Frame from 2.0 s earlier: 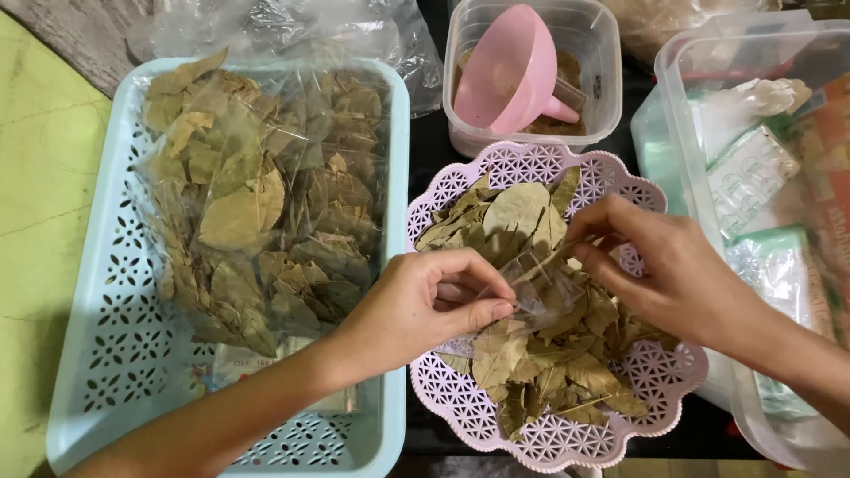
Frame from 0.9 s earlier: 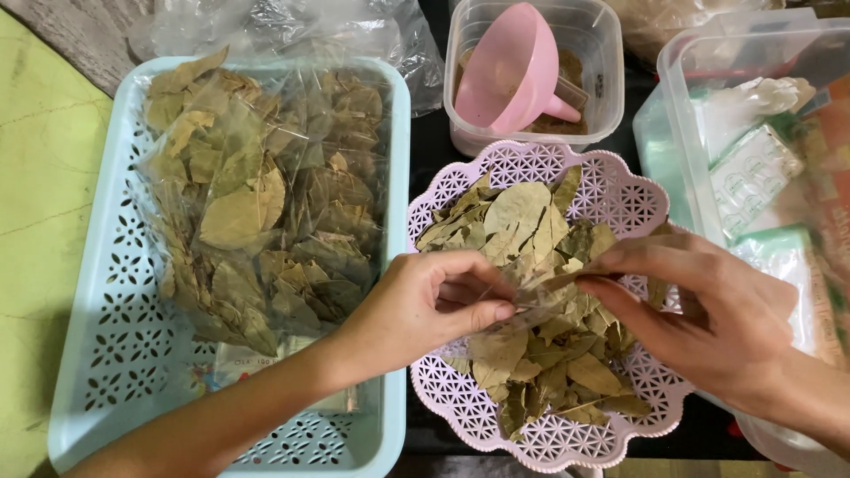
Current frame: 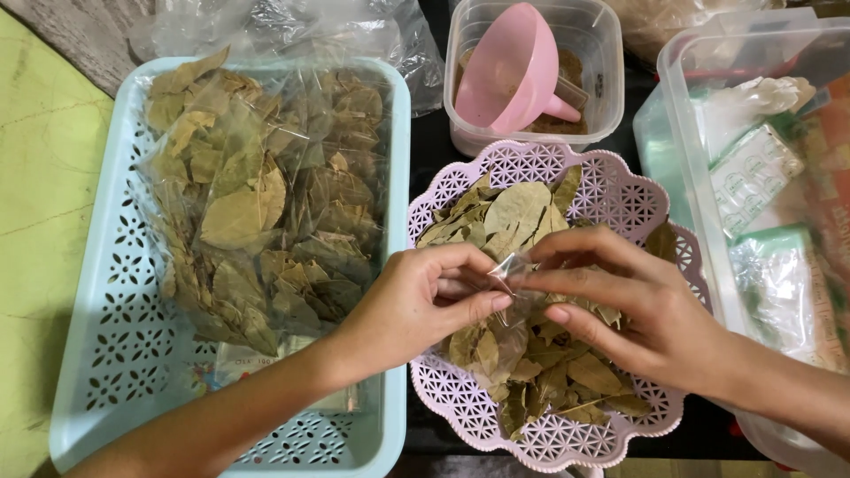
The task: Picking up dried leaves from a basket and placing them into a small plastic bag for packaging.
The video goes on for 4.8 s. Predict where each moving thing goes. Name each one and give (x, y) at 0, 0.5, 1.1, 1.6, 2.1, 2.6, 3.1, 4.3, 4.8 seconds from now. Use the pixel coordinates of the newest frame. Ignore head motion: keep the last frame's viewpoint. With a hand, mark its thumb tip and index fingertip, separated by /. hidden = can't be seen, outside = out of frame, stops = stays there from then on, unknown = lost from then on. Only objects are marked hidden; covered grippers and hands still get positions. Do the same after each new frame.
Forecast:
long dried bay leaf: hidden hidden hidden hidden (575, 272) (593, 232) (576, 263) (512, 298) hidden
right hand: (553, 311)/(519, 277) (559, 305)/(548, 279) (575, 279)/(555, 258) (573, 281)/(547, 266) (580, 291)/(588, 285) (622, 236)/(624, 195) (614, 266)/(636, 236) (550, 298)/(543, 279) (579, 261)/(558, 249)

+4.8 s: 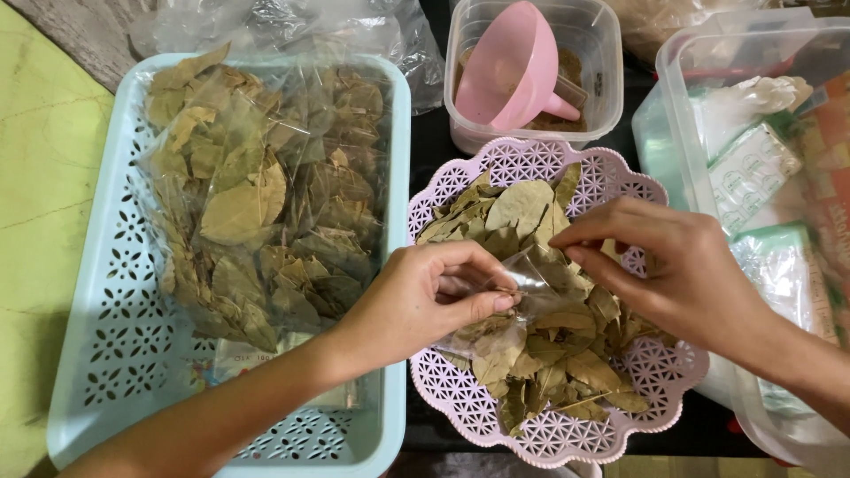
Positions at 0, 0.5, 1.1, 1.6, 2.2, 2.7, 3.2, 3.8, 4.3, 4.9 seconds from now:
small clear plastic bag: (513, 305) (514, 305) (514, 305) (511, 307) (508, 311) (500, 317) (504, 311) (504, 306) (502, 308) (518, 291)
small bunch of dried bay leaves: hidden hidden (578, 260) (624, 240) (562, 277) (535, 289) (533, 299) hidden hidden hidden
right hand: (579, 257)/(558, 245) (567, 285)/(562, 252) (578, 257)/(558, 245) (618, 259)/(631, 227) (590, 280)/(562, 253) (569, 304)/(551, 269) (564, 305)/(555, 285) (554, 325)/(538, 275) (571, 294)/(534, 282) (602, 260)/(577, 245)

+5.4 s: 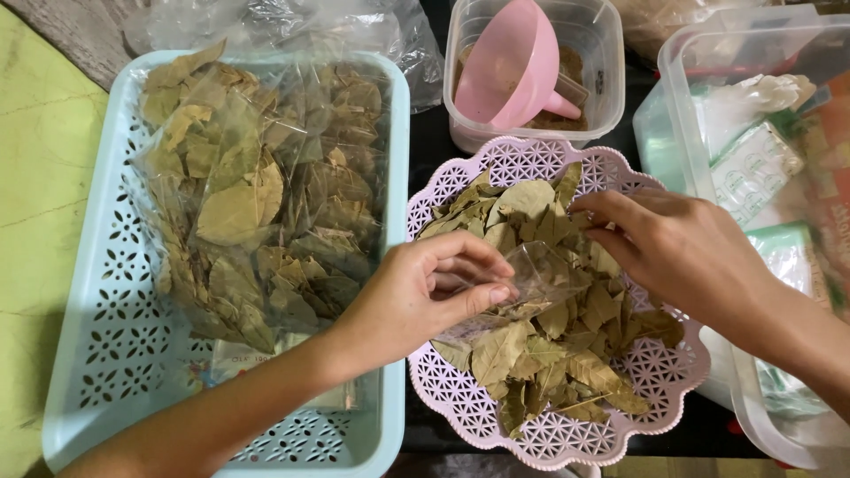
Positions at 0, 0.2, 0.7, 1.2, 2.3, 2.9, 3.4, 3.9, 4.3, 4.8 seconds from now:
small clear plastic bag: (521, 289) (521, 290) (520, 292) (520, 292) (518, 293) (509, 303) (501, 309) (506, 307) (511, 304) (515, 288)
dried bay leaf pieces: hidden hidden hidden (576, 246) (602, 246) (540, 283) (523, 274) (522, 273) hidden hidden
right hand: (591, 235)/(580, 208) (596, 234)/(577, 209) (607, 248)/(587, 234) (597, 238)/(569, 206) (609, 270)/(630, 217) (561, 303)/(566, 271) (563, 297)/(547, 275) (561, 296)/(547, 246) (587, 267)/(549, 235) (588, 286)/(567, 253)

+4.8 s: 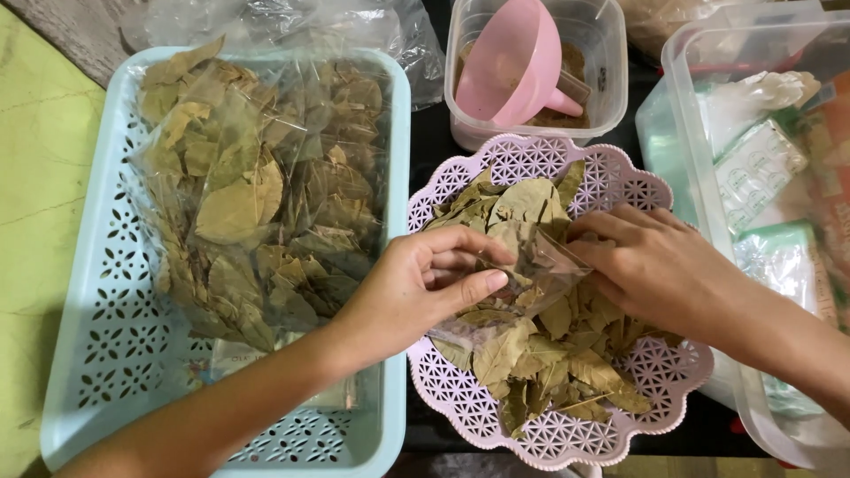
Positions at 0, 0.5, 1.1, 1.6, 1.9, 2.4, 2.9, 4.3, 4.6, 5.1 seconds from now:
small dried bay leaf: hidden hidden hidden (601, 202) (575, 252) (529, 280) hidden hidden hidden hidden
left hand: (500, 285)/(511, 262) (500, 285)/(511, 265) (501, 285)/(512, 265) (503, 288)/(514, 268) (506, 300)/(518, 277) (507, 301)/(520, 273) (504, 302)/(517, 279) (496, 280)/(507, 261) (503, 287)/(509, 249) (508, 297)/(511, 255)
right hand: (591, 285)/(569, 252) (569, 288)/(555, 255) (584, 265)/(561, 240) (633, 210)/(629, 182) (608, 254)/(602, 235) (568, 293)/(561, 276) (581, 303)/(551, 270) (562, 287)/(543, 243) (591, 249)/(578, 236) (598, 246)/(593, 216)

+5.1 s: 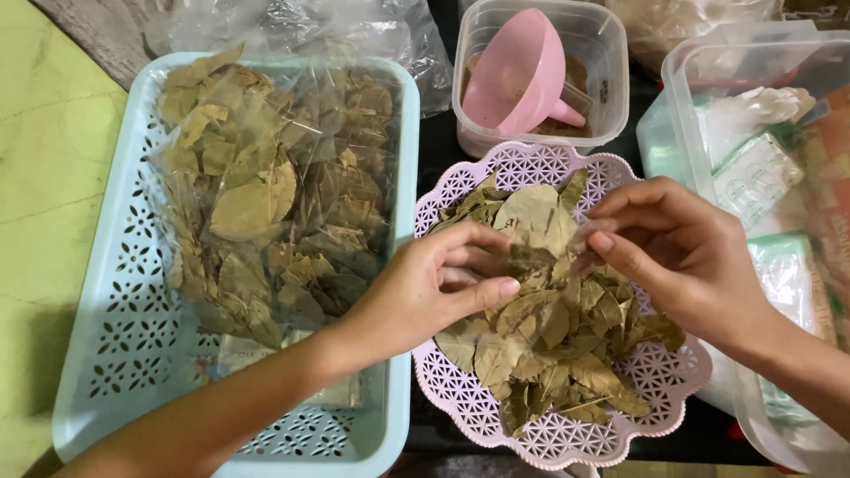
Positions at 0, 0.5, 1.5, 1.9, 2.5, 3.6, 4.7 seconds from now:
small clear plastic bag: (534, 285) (529, 281) (335, 189) stops
left hand: (512, 295)/(515, 255) (499, 275)/(506, 262) (299, 188)/(309, 181) (303, 280)/(303, 273) (356, 346)/(367, 330) (355, 348)/(328, 350) (376, 355)/(357, 344)
right hand: (599, 247)/(595, 219) (594, 229)/(583, 214) (580, 249)/(560, 246) (581, 248)/(561, 248) (581, 250)/(559, 247) (575, 258)/(552, 256) (571, 261)/(550, 260)

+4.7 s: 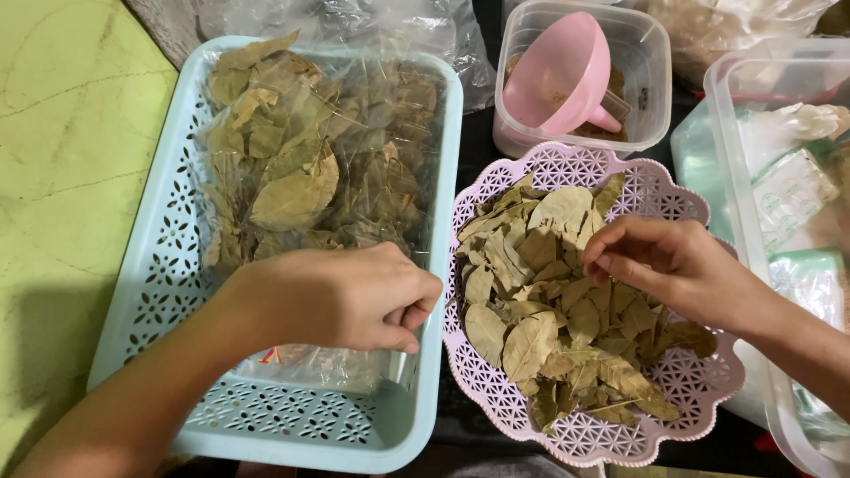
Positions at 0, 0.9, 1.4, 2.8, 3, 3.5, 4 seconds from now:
small clear plastic bag: (365, 361) (375, 351) (439, 354) (546, 310) (560, 316) (543, 322) (536, 323)
left hand: (409, 345)/(391, 334) (392, 374)/(440, 311) (492, 313)/(530, 256) (575, 301)/(576, 235) (572, 304)/(585, 261) (571, 295)/(570, 298) (568, 292)/(571, 290)
right hand: (604, 264)/(581, 263) (602, 268)/(578, 267) (599, 273)/(575, 270) (598, 265)/(591, 258) (613, 253)/(599, 243) (593, 274)/(595, 274) (585, 288)/(581, 270)

